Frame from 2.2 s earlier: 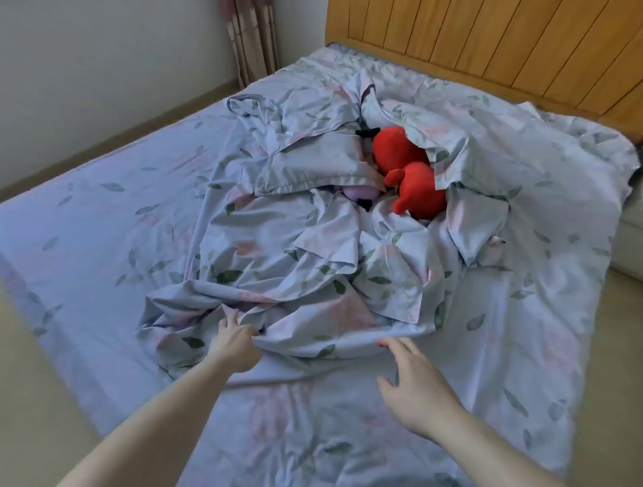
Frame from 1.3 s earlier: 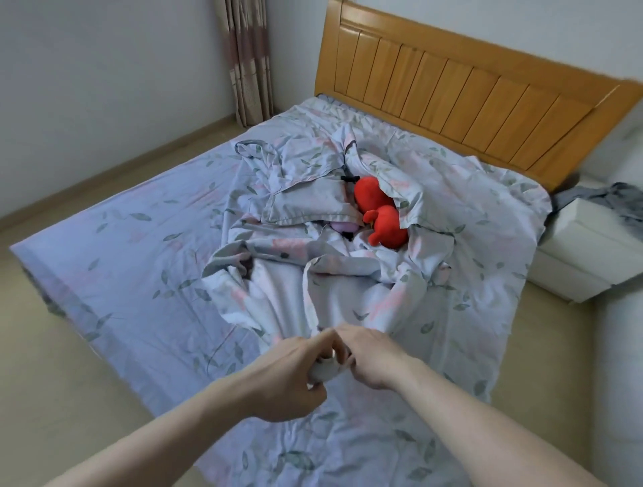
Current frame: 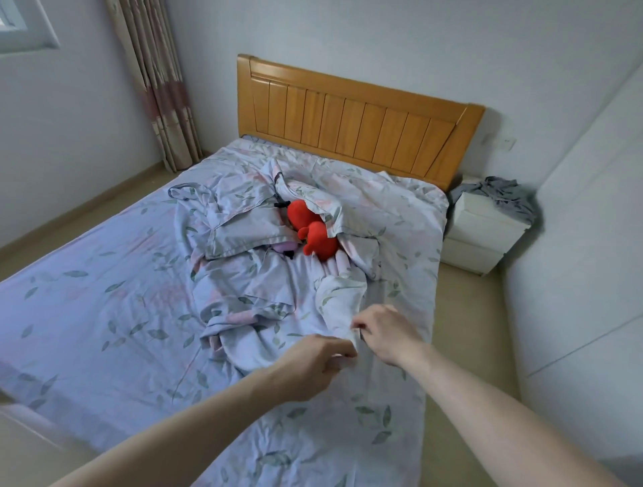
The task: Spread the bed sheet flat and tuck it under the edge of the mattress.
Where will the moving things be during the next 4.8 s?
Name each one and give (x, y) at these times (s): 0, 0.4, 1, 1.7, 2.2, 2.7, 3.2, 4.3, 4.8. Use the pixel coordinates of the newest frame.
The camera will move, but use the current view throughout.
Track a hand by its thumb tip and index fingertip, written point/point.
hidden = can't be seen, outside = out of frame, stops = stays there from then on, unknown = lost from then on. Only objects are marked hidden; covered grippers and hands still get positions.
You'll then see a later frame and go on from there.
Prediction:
loose pale blue floral bed sheet: (276, 296) (290, 292) (309, 328) (309, 335) (289, 330) (272, 318) (258, 342) (311, 333) (272, 351)
left hand: (339, 361)/(347, 361) (298, 348)/(296, 349) (293, 337)/(295, 350) (335, 367)/(290, 370) (274, 397)/(272, 389) (186, 313)/(198, 306) (85, 349)/(92, 355) (284, 311)/(292, 314) (400, 358)/(383, 358)
right hand: (363, 323)/(351, 326) (465, 308)/(461, 330) outside/(465, 485) outside/(428, 417) (335, 420)/(359, 438) (347, 423)/(384, 449) (332, 467)/(337, 465) (450, 372)/(437, 389) (422, 342)/(439, 360)

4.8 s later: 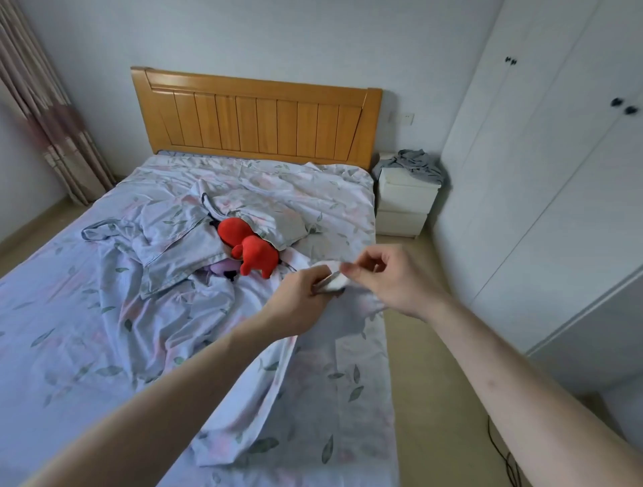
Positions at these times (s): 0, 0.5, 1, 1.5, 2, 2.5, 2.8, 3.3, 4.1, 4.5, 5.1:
loose pale blue floral bed sheet: (221, 311) (209, 305) (309, 267) (264, 289) (252, 326) (266, 320) (262, 304) (248, 333) (193, 319) (204, 335) (201, 351)
left hand: (333, 291)/(319, 296) (327, 282)/(307, 294) (283, 278)/(293, 287) (296, 336)/(282, 324) (204, 379)/(217, 377) (267, 356)/(272, 356) (270, 338)/(276, 343) (193, 373)/(201, 366) outside outside (268, 391)/(272, 389)
right hand: (339, 266)/(356, 278) (389, 320)/(382, 313) (499, 156)/(504, 168) (411, 303)/(436, 302) (457, 344)/(477, 362) (389, 455)/(395, 414) (325, 403)/(335, 418) (343, 369)/(378, 376) (339, 371)/(371, 357) (307, 384)/(339, 388) (312, 403)/(320, 390)

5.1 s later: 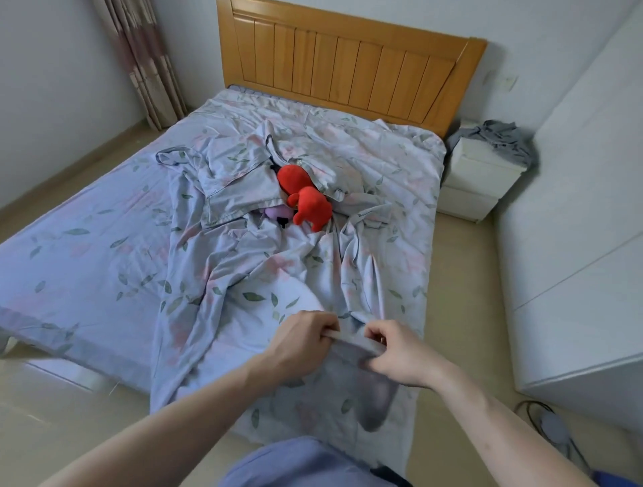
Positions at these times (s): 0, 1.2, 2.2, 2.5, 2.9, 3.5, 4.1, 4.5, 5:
loose pale blue floral bed sheet: (266, 286) (342, 325) (411, 416) (425, 428) (404, 433) (399, 448) (394, 415) (392, 407) (390, 432)
left hand: (324, 339)/(328, 339) (452, 397)/(469, 397) outside outside outside outside (463, 476)/(464, 486) (375, 480)/outside outside
right hand: (365, 363)/(375, 352) (513, 368)/(489, 388) (511, 444)/(498, 448) outside outside outside outside outside outside

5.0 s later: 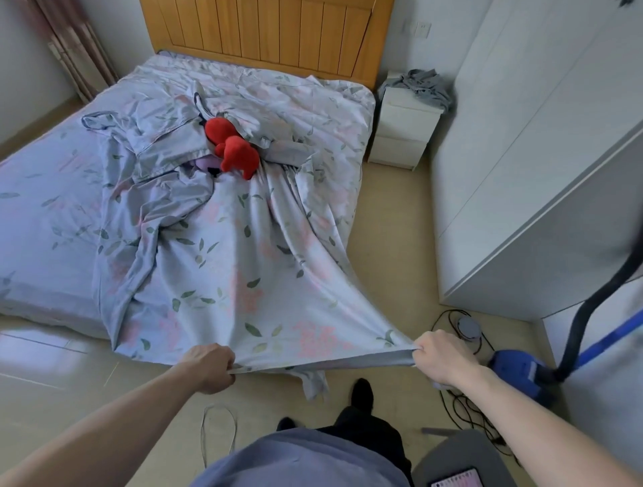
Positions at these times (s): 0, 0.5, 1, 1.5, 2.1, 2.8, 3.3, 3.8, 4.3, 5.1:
loose pale blue floral bed sheet: (236, 261) (237, 253) (239, 250) (237, 253) (234, 250) (236, 250) (245, 244) (262, 248) (267, 245) (270, 252)
left hand: (230, 373)/(223, 375) (298, 368)/(297, 347) (325, 322)/(328, 329) (267, 344)/(272, 346) (301, 333)/(303, 340) (267, 334)/(276, 331) (243, 325)/(249, 329) (253, 341)/(248, 349) (279, 327)/(274, 329) (279, 322)/(273, 325)
right hand: (423, 353)/(433, 361) (400, 344)/(416, 352) (430, 351)/(435, 361) (456, 370)/(441, 373) (322, 366)/(327, 334) (346, 338)/(374, 351) (425, 361)/(418, 365) (433, 385)/(424, 386) (296, 367)/(309, 348) (358, 334)/(359, 333)

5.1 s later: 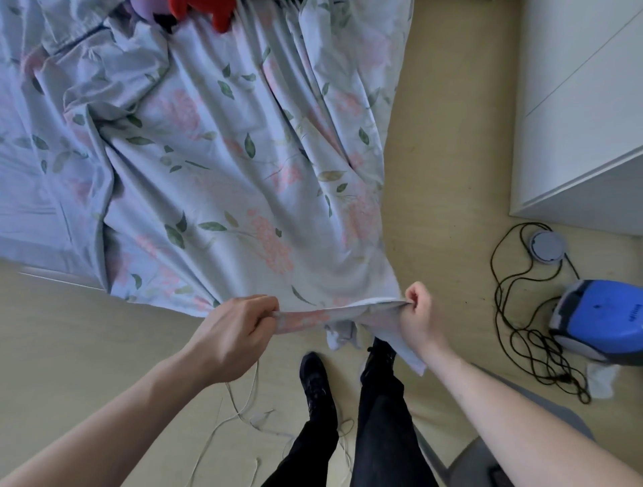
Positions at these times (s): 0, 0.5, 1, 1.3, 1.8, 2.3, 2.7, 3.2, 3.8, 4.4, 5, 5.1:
loose pale blue floral bed sheet: (236, 176) (259, 191) (265, 192) (271, 183) (262, 163) (263, 157) (264, 135) (252, 138) (257, 150) (276, 136) (298, 141) (303, 141)
left hand: (266, 315)/(255, 324) (278, 346)/(267, 359) (286, 356)/(297, 365) (317, 316)/(327, 318) (331, 221)/(333, 213) (322, 214)/(327, 205) (316, 211)/(323, 205) (304, 240)/(309, 229) (299, 286)/(284, 243) (373, 232)/(355, 207) (387, 215)/(374, 220) (381, 205)/(379, 211)
right hand: (408, 306)/(412, 308) (408, 375)/(442, 387) (428, 379)/(423, 375) (406, 334)/(403, 325) (388, 222)/(395, 214) (366, 203)/(370, 204) (414, 168)/(424, 175) (389, 193)/(393, 182) (411, 159)/(415, 170) (385, 162)/(403, 174) (399, 156)/(390, 148) (409, 154)/(401, 147)

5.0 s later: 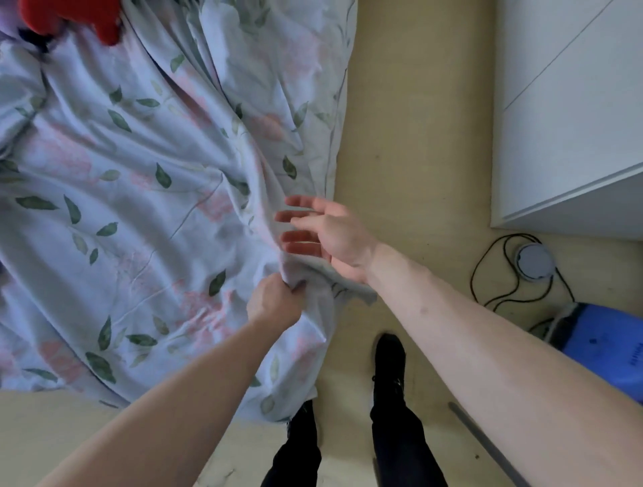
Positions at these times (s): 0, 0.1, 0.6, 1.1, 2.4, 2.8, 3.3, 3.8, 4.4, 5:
loose pale blue floral bed sheet: (151, 216) (156, 216) (150, 231) (159, 240) (145, 259) (140, 270) (120, 258) outside hidden hidden
left hand: (308, 284)/(292, 292) (298, 273)/(293, 284) (258, 233)/(262, 251) (269, 221)/(272, 239) (207, 469)/(217, 477) (412, 390)/(367, 402) (402, 444)/(374, 465) outside outside (419, 410)/(435, 437)
right hand: (297, 224)/(288, 210) (313, 219)/(303, 207) (321, 360)/(336, 339) (313, 325)/(297, 340) (395, 434)/(413, 437) outside outside (412, 406)/(399, 412) (483, 479)/(483, 486) (484, 325)/(465, 337)

